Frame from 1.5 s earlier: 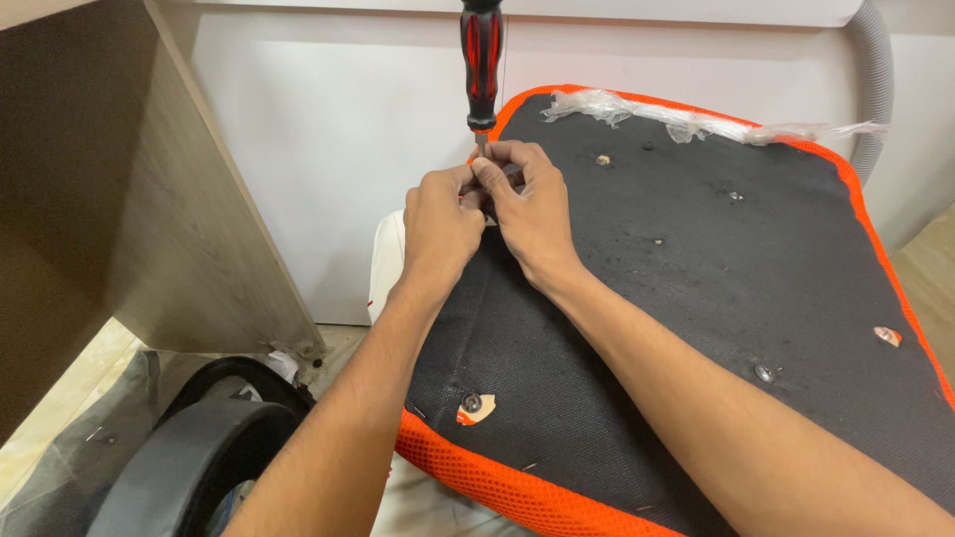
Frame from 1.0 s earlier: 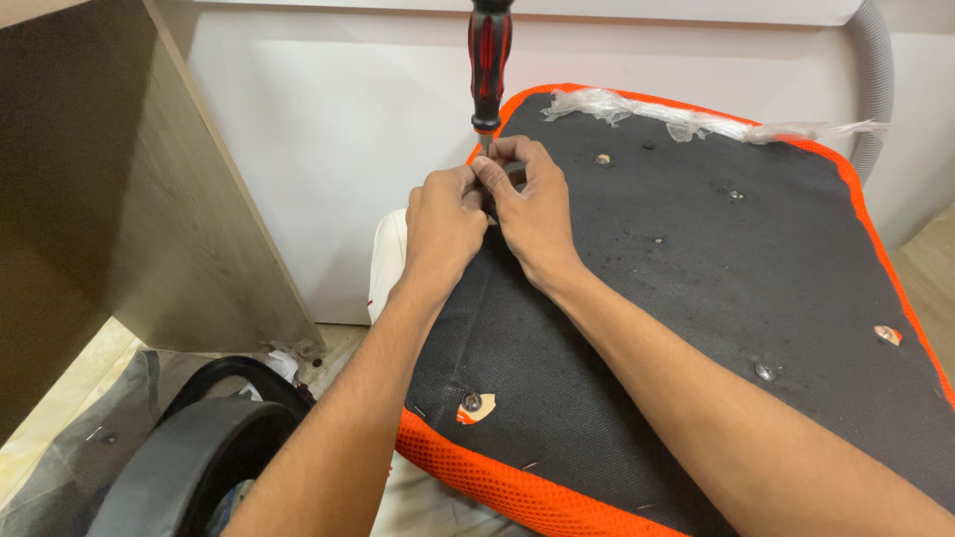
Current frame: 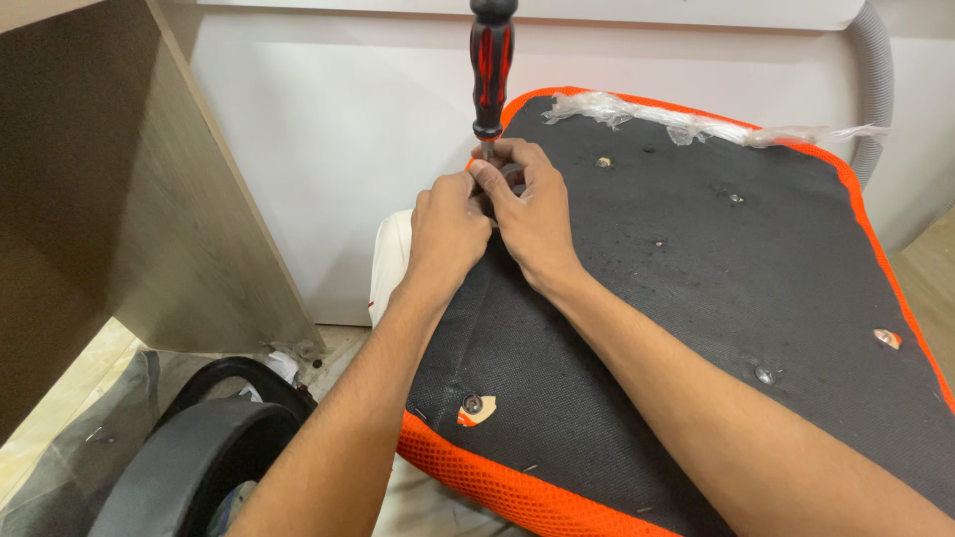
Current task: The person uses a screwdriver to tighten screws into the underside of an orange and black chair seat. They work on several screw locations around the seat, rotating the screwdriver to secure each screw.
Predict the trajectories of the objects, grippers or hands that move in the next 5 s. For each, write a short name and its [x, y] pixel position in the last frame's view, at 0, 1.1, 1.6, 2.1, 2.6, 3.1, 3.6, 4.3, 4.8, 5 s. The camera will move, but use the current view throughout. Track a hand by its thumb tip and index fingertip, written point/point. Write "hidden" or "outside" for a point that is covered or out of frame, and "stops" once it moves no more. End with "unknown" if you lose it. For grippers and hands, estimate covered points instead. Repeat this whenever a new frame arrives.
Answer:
red and black screwdriver: [489, 90] [787, 155] [738, 155] [657, 161] [632, 161] [810, 214] [802, 266] [773, 218] [729, 201] [733, 190]
orange and black chair seat: [657, 309] [647, 305] [632, 308] [611, 311] [601, 309] [602, 307] [597, 302] [578, 292] stops
left hand: [476, 198]/[480, 198] [472, 201]/[434, 195] [478, 209]/[443, 241] [439, 260]/[419, 284] [429, 253]/[425, 280] [427, 240]/[427, 271] [432, 265]/[428, 273] [419, 259]/[385, 224] [658, 307]/[656, 308] [657, 332]/[649, 322]
right hand: [471, 163]/[477, 154] [743, 160]/[719, 169] [697, 167]/[677, 183] [624, 177]/[612, 193] [607, 183]/[597, 201] [797, 242]/[788, 268] [779, 286]/[777, 304] [761, 236]/[752, 263] [724, 203]/[716, 227] [715, 213]/[706, 235]

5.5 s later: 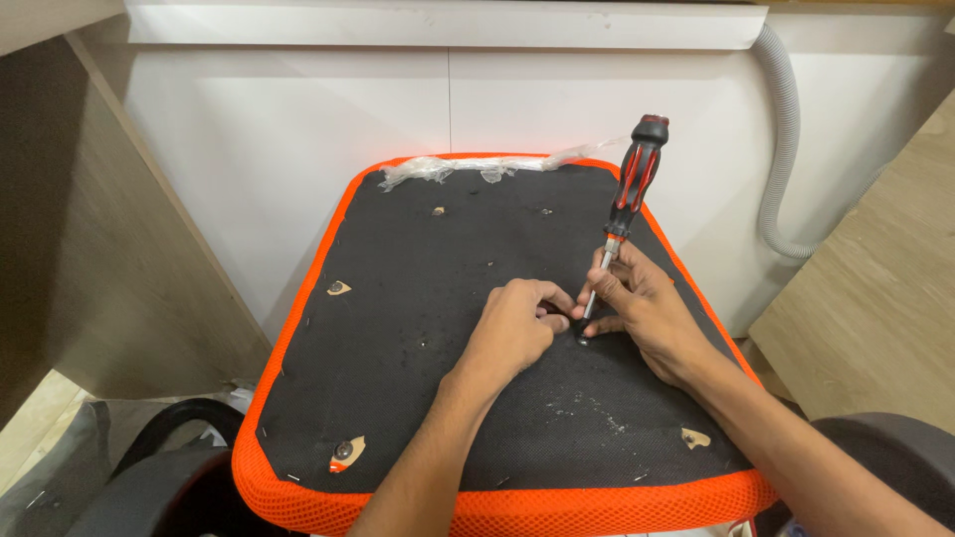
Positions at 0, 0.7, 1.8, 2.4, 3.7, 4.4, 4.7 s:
red and black screwdriver: [622, 216] [610, 226] [609, 209] [609, 214] [636, 198] [617, 207] [618, 216]
left hand: [565, 320]/[572, 308] [574, 320]/[583, 302] [594, 326]/[592, 313] [598, 329]/[586, 317] [591, 316]/[599, 304] [603, 320]/[589, 314] [604, 325]/[595, 314]
right hand: [592, 269]/[590, 273] [584, 292]/[586, 292] [638, 205]/[597, 216] [639, 199]/[589, 213] [622, 187]/[612, 235] [616, 213]/[605, 209] [651, 203]/[605, 214]

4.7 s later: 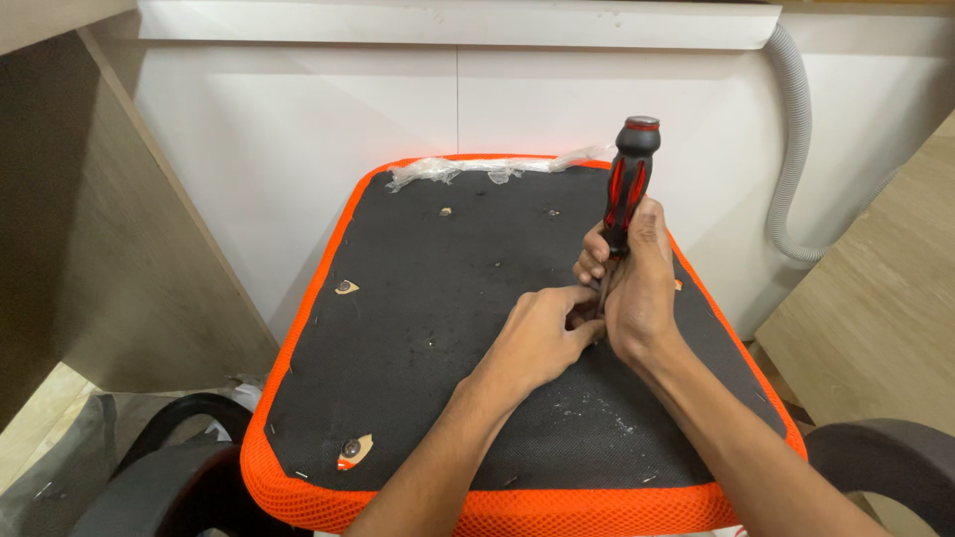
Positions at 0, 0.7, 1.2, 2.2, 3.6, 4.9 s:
right hand: [654, 204]/[608, 215] [646, 208]/[609, 214] [616, 224]/[608, 219] [637, 224]/[602, 237] [620, 227]/[607, 236] [637, 222]/[603, 233]

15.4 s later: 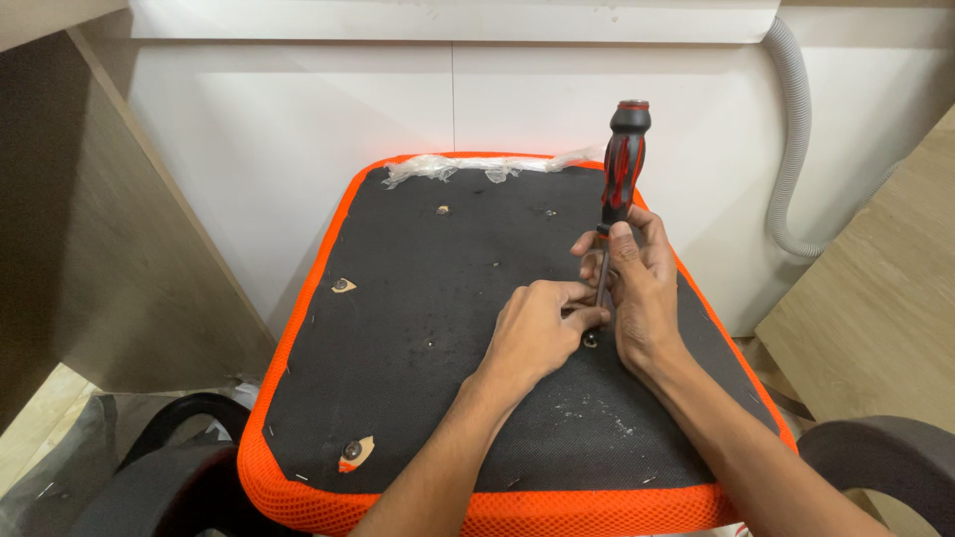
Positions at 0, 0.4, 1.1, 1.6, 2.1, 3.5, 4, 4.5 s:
left hand: [605, 314]/[602, 304] [610, 324]/[587, 322] [611, 321]/[590, 315] [603, 314]/[600, 308] [611, 325]/[587, 320] [606, 317]/[597, 309] [605, 317]/[594, 312] [605, 315]/[598, 305]
right hand: [622, 227]/[608, 219] [611, 231]/[598, 225] [617, 224]/[592, 224] [616, 225]/[600, 221] [609, 225]/[602, 219] [625, 221]/[591, 227] [623, 223]/[590, 229] [618, 223]/[598, 223]

